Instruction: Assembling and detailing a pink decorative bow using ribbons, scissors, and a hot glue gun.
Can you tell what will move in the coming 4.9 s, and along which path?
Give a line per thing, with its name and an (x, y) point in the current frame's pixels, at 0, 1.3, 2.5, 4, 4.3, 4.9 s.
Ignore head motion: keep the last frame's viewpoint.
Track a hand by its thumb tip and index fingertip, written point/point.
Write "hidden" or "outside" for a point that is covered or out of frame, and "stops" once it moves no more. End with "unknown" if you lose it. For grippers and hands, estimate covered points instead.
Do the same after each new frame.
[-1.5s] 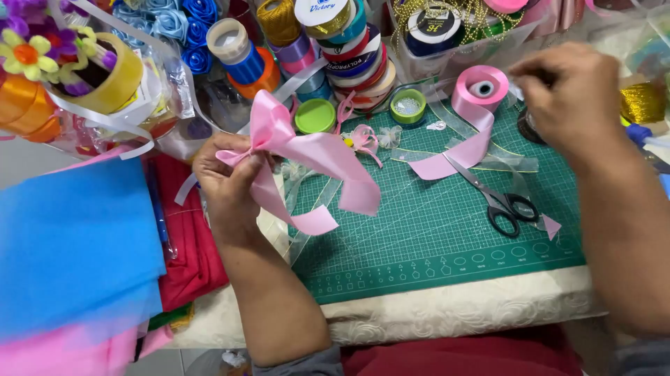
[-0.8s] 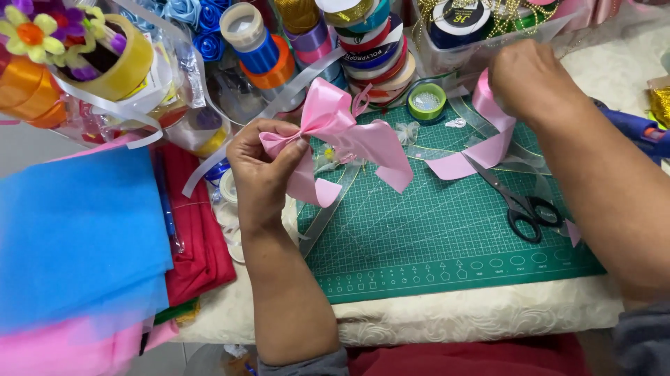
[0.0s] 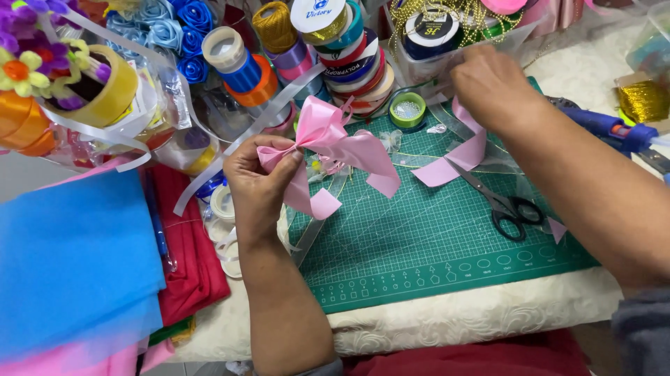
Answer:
pink satin ribbon bow: (317, 146) (352, 136) (401, 159) (395, 148) (394, 146) (392, 143)
black-handled scissors: (498, 203) (503, 197) (449, 230) (431, 188) (430, 182) (425, 181)
left hand: (300, 152)/(293, 147) (339, 143)/(329, 140) (378, 168)/(372, 155) (372, 146)/(371, 137) (371, 144)/(371, 136) (368, 142)/(367, 140)
right hand: (464, 98)/(468, 92) (533, 217)/(539, 198) (463, 269)/(468, 259) (446, 216)/(477, 209) (443, 213)/(473, 204) (440, 209)/(469, 205)

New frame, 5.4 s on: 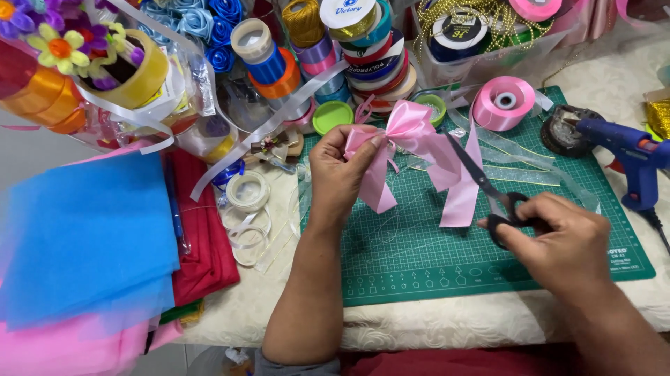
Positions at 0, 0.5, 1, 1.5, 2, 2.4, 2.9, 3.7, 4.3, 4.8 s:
pink satin ribbon bow: (400, 141) (398, 142) (427, 154) (427, 154) (431, 143) (428, 130) (412, 144) (415, 146) (415, 148) (439, 146)
black-handled scissors: (494, 194) (539, 222) (566, 227) stops
left hand: (383, 139)/(377, 132) (385, 146)/(370, 119) (412, 163)/(394, 121) (417, 156)/(401, 119) (420, 150)/(353, 101) (436, 154)/(423, 140) (421, 145)/(420, 143) (424, 148)/(424, 145) (421, 151)/(419, 140) (402, 185)/(401, 185)
right hand: (492, 220)/(519, 221) (561, 246)/(578, 230) (421, 165)/(425, 156) (412, 156)/(424, 161) (425, 139)/(436, 143) (435, 140)/(440, 137) (428, 155)/(428, 151) (425, 150)/(424, 154) (431, 144)/(431, 151) (453, 136)/(455, 140)

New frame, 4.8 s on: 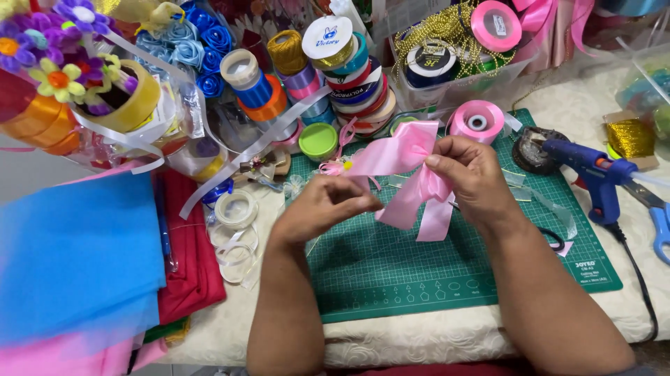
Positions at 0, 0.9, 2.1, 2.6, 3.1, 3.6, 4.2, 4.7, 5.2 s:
pink satin ribbon bow: (414, 165) (382, 168) (371, 162) (362, 157) (383, 161) (359, 157) (388, 142) (389, 145) (370, 156)
left hand: (377, 202)/(377, 202) (374, 164)/(364, 157) (357, 153)/(356, 151) (351, 145)/(351, 152) (374, 160)/(367, 170) (346, 144)/(341, 144) (368, 151)/(366, 131) (349, 153)/(347, 153) (360, 156)/(357, 157)
right hand: (426, 155)/(429, 159) (399, 172)/(400, 171) (411, 157)/(426, 146) (386, 185)/(391, 184) (411, 160)/(415, 154) (382, 198)/(387, 201) (391, 175)/(395, 173) (394, 170)/(397, 173) (385, 189)/(395, 189)

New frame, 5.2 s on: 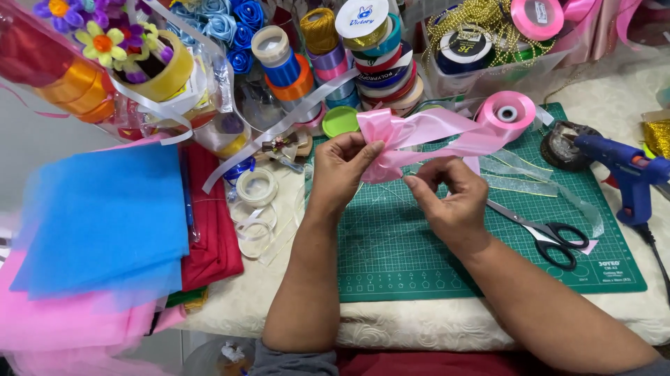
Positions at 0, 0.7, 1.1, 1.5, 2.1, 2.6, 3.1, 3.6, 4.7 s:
pink satin ribbon bow: (396, 141) (413, 173) (445, 135) (413, 137) (402, 146) (399, 135) (396, 140) (395, 135) (402, 137)
left hand: (385, 142)/(382, 143) (409, 166)/(406, 165) (434, 190)/(420, 182) (403, 149)/(419, 135) (419, 161)/(403, 126) (414, 157)/(392, 120) (417, 151)/(398, 138) (425, 159)/(406, 145) (420, 160)/(407, 149)
right hand: (408, 175)/(419, 175) (416, 166)/(422, 168) (467, 129)/(476, 135) (446, 138)/(470, 110) (427, 151)/(431, 148) (411, 164)/(415, 153) (418, 162)/(421, 151) (416, 165)/(425, 151) (562, 264)/(575, 249)

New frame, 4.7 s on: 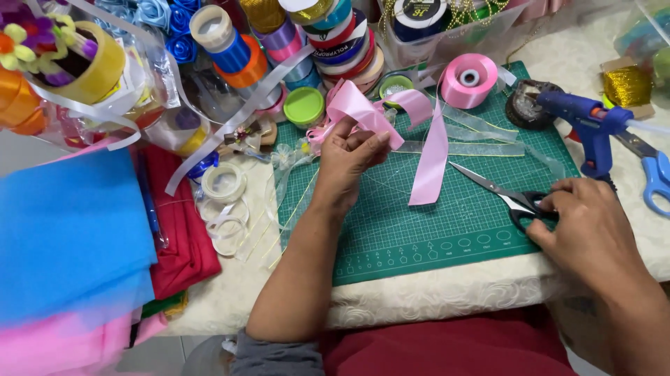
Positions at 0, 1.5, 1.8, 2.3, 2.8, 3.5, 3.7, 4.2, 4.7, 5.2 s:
pink satin ribbon bow: (364, 113) (368, 121) (367, 120) (367, 120) (365, 121) (353, 96) (345, 102) (347, 105) (354, 112) (358, 117)
black-handled scissors: (511, 197) (419, 205) (418, 204) (417, 203) (418, 201) (428, 82) (413, 74) (398, 63) (410, 100) (416, 107)
left hand: (385, 135)/(372, 125) (397, 139)/(397, 143) (394, 137)/(395, 148) (396, 138)/(399, 144) (394, 137)/(395, 148) (350, 133)/(356, 113) (367, 132)/(371, 117) (371, 127)/(377, 119) (389, 132)/(389, 131) (403, 137)/(402, 132)
right hand: (536, 223)/(547, 207) (411, 231)/(414, 232) (410, 228)/(414, 232) (408, 224)/(415, 233) (408, 223)/(418, 236) (437, 106)/(437, 97) (424, 96)/(427, 85) (409, 90)/(413, 77) (407, 131)/(410, 121) (403, 137)/(410, 126)

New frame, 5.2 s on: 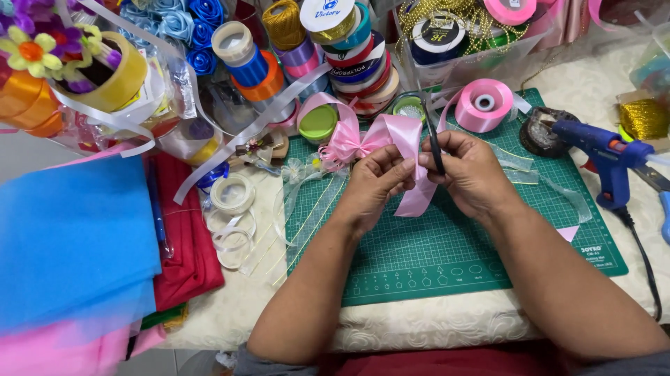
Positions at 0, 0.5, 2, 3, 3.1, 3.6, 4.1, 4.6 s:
pink satin ribbon bow: (372, 138) (355, 144) (318, 128) (319, 129) (319, 128) (317, 126) (358, 188) (363, 183)
black-handled scissors: (431, 132) (426, 122) (381, 187) (382, 185) (382, 185) (408, 182) (543, 203) (527, 198)
left hand: (417, 160)/(416, 155) (404, 149)/(399, 155) (343, 128)/(335, 135) (351, 128)/(340, 130) (351, 129)/(340, 130) (347, 131)/(334, 132) (323, 215)/(328, 211) (352, 189)/(333, 174)
right hand: (417, 160)/(424, 149) (420, 153)/(421, 153) (370, 214)/(378, 215) (371, 209)/(385, 220) (371, 209)/(386, 220) (392, 185)/(403, 198) (559, 230)/(584, 225) (556, 202)/(574, 199)

